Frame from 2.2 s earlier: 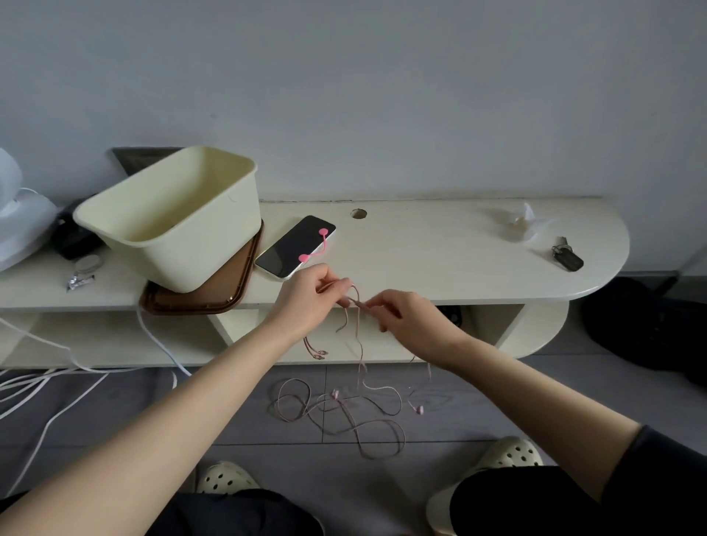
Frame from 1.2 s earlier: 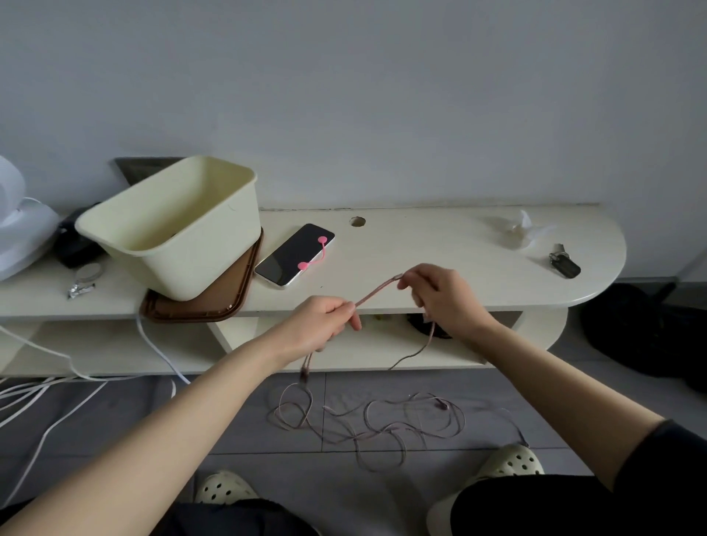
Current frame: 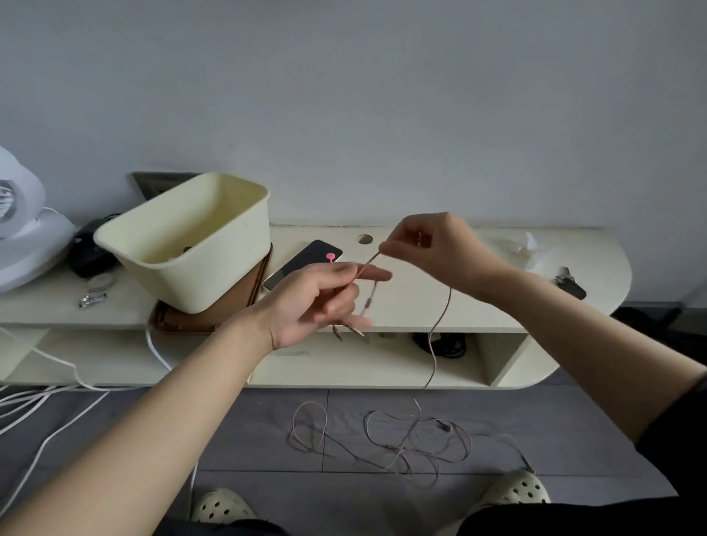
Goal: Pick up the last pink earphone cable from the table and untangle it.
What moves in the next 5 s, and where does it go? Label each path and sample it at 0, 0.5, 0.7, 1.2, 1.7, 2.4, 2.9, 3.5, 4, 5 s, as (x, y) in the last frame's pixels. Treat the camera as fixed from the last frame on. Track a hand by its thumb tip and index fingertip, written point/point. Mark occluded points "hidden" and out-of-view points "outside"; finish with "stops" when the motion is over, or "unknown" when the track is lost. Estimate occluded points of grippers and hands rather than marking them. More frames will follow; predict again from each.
pink earphone cable: (370, 262) (349, 255) (338, 272) (365, 260) (351, 258) (359, 273) (350, 257) (353, 275) (366, 263) (364, 276)
left hand: (363, 269)/(392, 282) (320, 207)/(349, 196) (315, 204)/(338, 191) (353, 262)/(376, 274) (332, 203)/(367, 187) (349, 271)/(366, 285) (333, 222)/(368, 215) (351, 267)/(369, 283) (352, 225)/(395, 216) (355, 271)/(373, 295)
right hand: (378, 243)/(387, 254) (375, 266)/(367, 294) (372, 290)/(362, 314) (372, 242)/(372, 262) (365, 261)/(359, 273) (365, 262)/(364, 280) (367, 264)/(370, 293) (353, 265)/(361, 296) (376, 258)/(379, 281) (369, 266)/(370, 282)

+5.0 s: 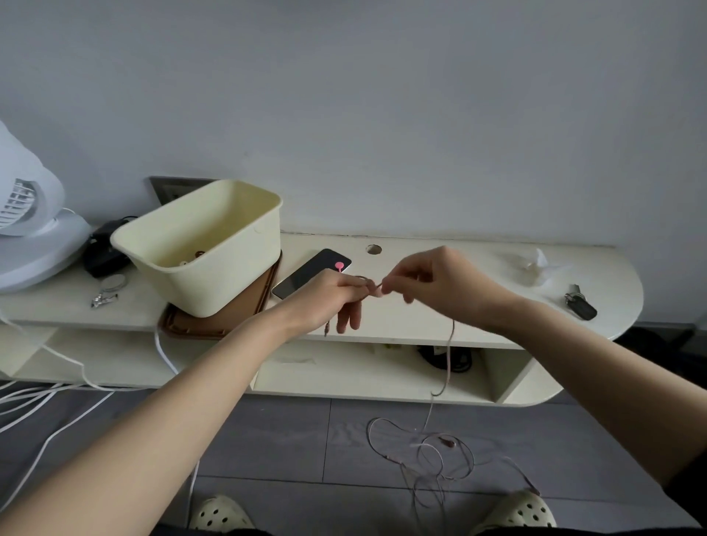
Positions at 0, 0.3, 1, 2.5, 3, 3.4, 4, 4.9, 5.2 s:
pink earphone cable: (376, 288) (368, 304) (345, 310) (381, 280) (377, 267) (348, 262) (379, 295) (356, 182) (367, 164)
left hand: (366, 283)/(384, 307) (369, 275)/(401, 273) (362, 261)/(378, 277) (372, 282)/(392, 304) (365, 229)/(408, 222) (349, 227)/(375, 223) (376, 290)/(387, 323) (346, 137)/(378, 127) (376, 124)/(399, 126)
right hand: (381, 278)/(381, 294) (398, 260)/(396, 278) (365, 319)/(351, 336) (388, 263)/(388, 282) (390, 276)/(396, 305) (364, 315)/(353, 327) (404, 268)/(405, 286) (395, 238)/(376, 244) (388, 215)/(371, 233)

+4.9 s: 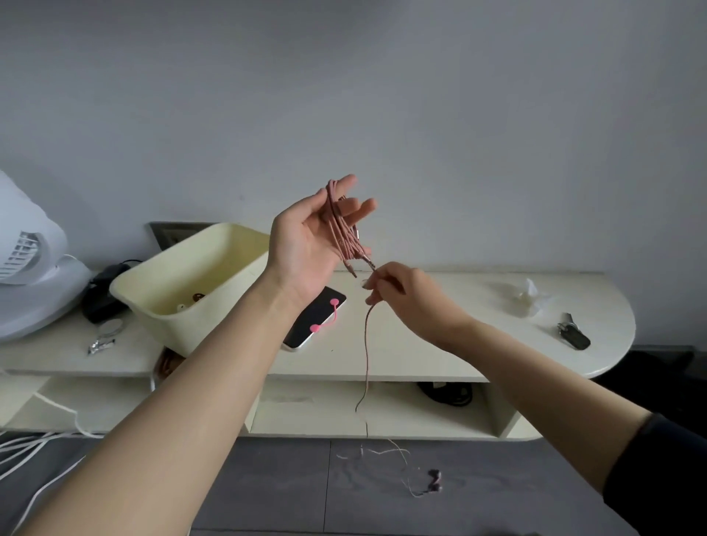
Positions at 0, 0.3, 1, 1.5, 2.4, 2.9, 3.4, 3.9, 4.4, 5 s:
pink earphone cable: (344, 230) (352, 214) (371, 210) (338, 175) (363, 258) (338, 217) (348, 239) (359, 280) (360, 240) (335, 218)
left hand: (332, 191)/(361, 181) (359, 179)/(381, 179) (363, 177)/(406, 185) (318, 124)/(352, 116) (377, 227)/(407, 244) (330, 163)/(365, 161) (364, 241)/(351, 277) (371, 245)/(406, 265) (349, 199)/(391, 198) (334, 180)/(362, 180)
right hand: (384, 280)/(365, 286) (375, 259)/(359, 277) (388, 157)/(391, 180) (364, 224)/(351, 244) (403, 212)/(395, 231) (368, 270)/(349, 285) (368, 278)/(354, 296) (402, 243)/(399, 259) (382, 233)/(367, 242) (357, 275)/(338, 292)

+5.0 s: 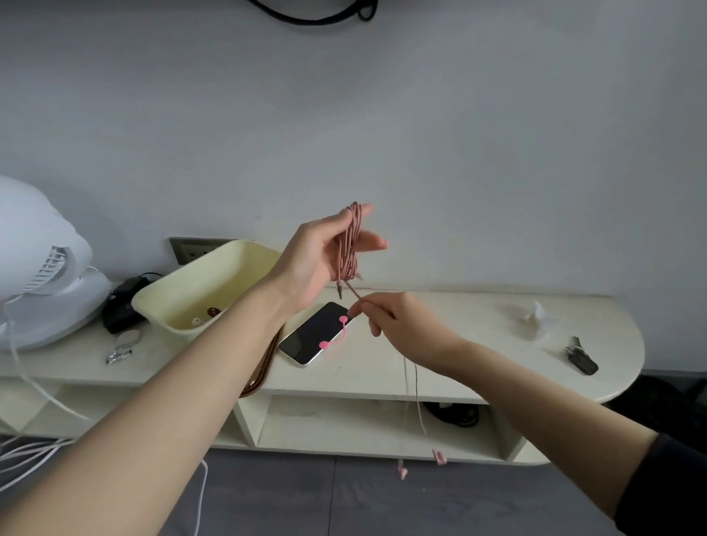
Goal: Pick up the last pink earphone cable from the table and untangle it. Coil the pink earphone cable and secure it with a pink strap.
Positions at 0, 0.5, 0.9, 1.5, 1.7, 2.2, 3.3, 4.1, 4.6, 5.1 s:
pink earphone cable: (349, 245) (356, 330) (376, 301) (354, 269) (354, 289) (354, 331) (365, 390) (309, 380) (291, 365) (292, 363)
pink strap with round ends: (337, 336) (337, 336) (337, 336) (337, 336) (337, 336) (337, 336) (337, 336) (337, 336) (328, 320) (324, 335)
left hand: (349, 211)/(375, 211) (375, 313)/(394, 335) (378, 260)/(417, 272) (357, 238)/(379, 239) (369, 265)/(380, 289) (380, 299)/(384, 346) (360, 361)/(367, 359) (304, 356)/(303, 373) (283, 343)/(281, 359) (284, 341)/(284, 358)
right hand: (368, 299)/(350, 314) (381, 301)/(386, 308) (408, 285)/(405, 305) (363, 336)/(349, 350) (369, 331)/(356, 339) (375, 304)/(376, 305) (366, 357)/(375, 369) (325, 330)/(320, 352) (322, 344)/(317, 332) (332, 333)/(338, 331)

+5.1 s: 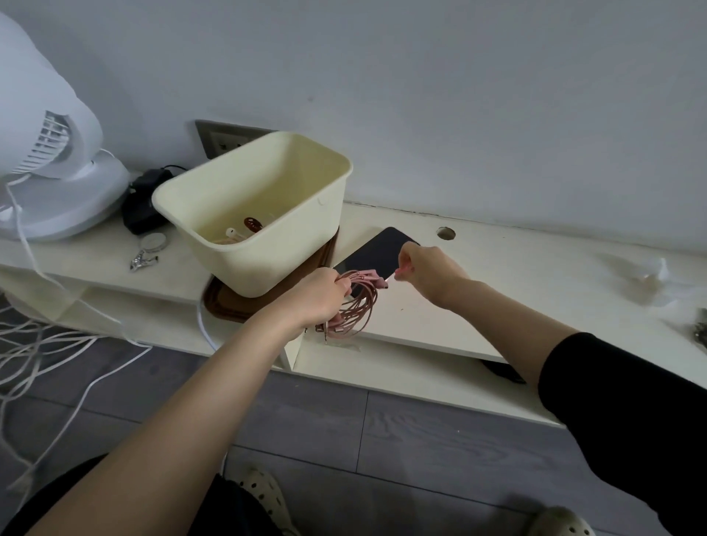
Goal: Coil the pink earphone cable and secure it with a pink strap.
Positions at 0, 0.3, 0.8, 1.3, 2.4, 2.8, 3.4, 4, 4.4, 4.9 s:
pink earphone cable: (353, 302) (373, 302) (439, 348) (472, 363) (467, 362) (478, 359) (481, 356) (462, 366) (491, 370) (510, 378)
pink strap with round ends: (399, 272) (444, 273) (467, 334) (482, 333) (509, 332) (552, 387) (516, 336) (532, 358) (543, 375) (560, 398)
left hand: (344, 273)/(345, 295) (364, 274)/(370, 293) (443, 318)/(449, 338) (471, 337)/(474, 354) (469, 341)/(457, 335) (477, 383)/(458, 373) (460, 367)/(461, 384) (433, 363)/(443, 363) (428, 350)/(443, 356) (447, 339)/(464, 338)
right hand: (397, 268)/(404, 265) (432, 228)/(440, 231) (467, 295)/(461, 290) (473, 303)/(478, 298) (475, 335)/(492, 349) (480, 337)/(518, 354) (485, 346)/(483, 337) (460, 365)/(460, 360) (473, 352)/(498, 380) (485, 353)/(523, 387)

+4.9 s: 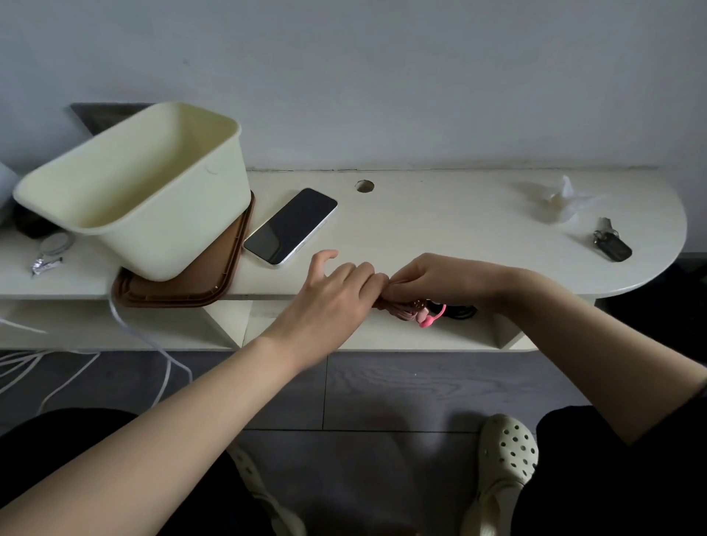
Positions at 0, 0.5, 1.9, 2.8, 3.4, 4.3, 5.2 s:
pink earphone cable: (400, 308) (364, 285) (401, 317) (380, 315) (356, 278) (376, 354) (394, 341)
pink strap with round ends: (434, 316) (401, 273) (445, 320) (381, 298) (360, 279) (364, 365) (381, 311)
left hand: (339, 283)/(364, 280) (344, 289)/(341, 289) (342, 299)/(362, 301) (339, 315)/(356, 304) (366, 280)/(368, 296) (353, 361)/(353, 365) (352, 322)/(370, 318)
right hand: (374, 290)/(403, 312) (399, 250)/(382, 261) (396, 293)/(412, 312) (371, 292)/(379, 299) (377, 283)/(370, 291) (364, 339)/(345, 331) (384, 315)/(371, 310)

